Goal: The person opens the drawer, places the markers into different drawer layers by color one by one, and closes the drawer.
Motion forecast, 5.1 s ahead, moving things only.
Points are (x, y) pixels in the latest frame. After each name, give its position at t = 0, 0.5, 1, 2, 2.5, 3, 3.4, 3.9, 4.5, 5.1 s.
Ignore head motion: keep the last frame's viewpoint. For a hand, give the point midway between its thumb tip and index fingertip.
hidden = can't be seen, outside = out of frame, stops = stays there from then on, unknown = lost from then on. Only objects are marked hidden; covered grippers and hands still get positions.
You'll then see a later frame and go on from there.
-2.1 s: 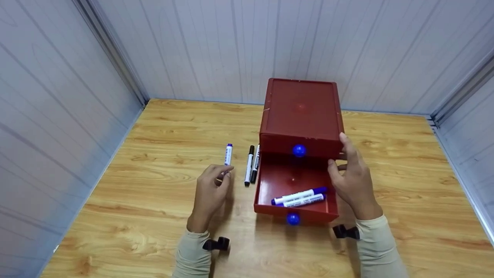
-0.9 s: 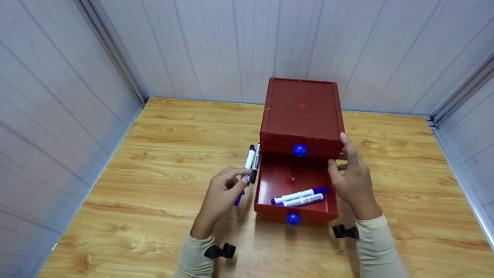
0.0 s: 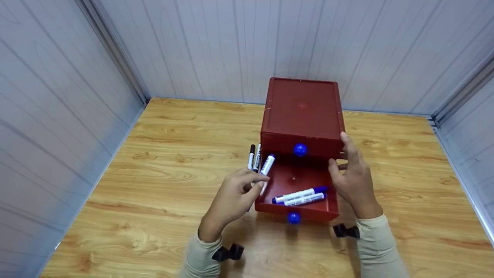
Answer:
white marker with blue cap: (262, 177) (271, 177) (276, 172) (282, 175) (289, 181) stops
left hand: (263, 180) (276, 182) (282, 177) (281, 170) (280, 171) (284, 176) (286, 179) (300, 193) (309, 212) (305, 216)

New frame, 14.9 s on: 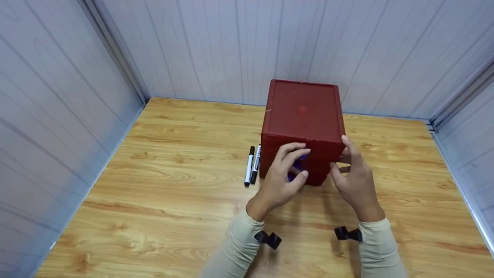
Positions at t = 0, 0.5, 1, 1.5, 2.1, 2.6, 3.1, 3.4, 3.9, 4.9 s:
red drawer with blue knob: (301, 149) (301, 151) (301, 154) (302, 156) (303, 160) (303, 165) (302, 170) stops
left hand: (306, 160) (305, 164) (304, 169) (304, 172) (300, 185) (296, 194) (293, 205) (292, 207) (284, 202) (236, 171)

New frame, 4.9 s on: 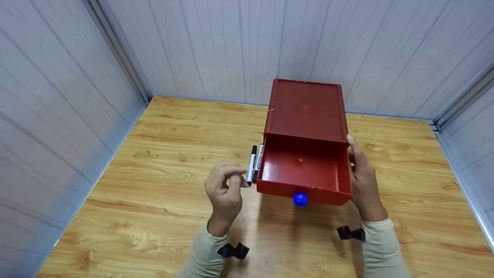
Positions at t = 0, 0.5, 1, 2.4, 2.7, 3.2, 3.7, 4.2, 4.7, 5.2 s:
white marker with black cap: (252, 165) (252, 165) (251, 165) (249, 165) (246, 164) (242, 164) (241, 166) (242, 168) (242, 171) (244, 172)
left hand: (239, 170) (242, 162) (251, 170) (254, 177) (248, 175) (245, 174) (241, 177) (242, 179) (242, 180) (246, 175)

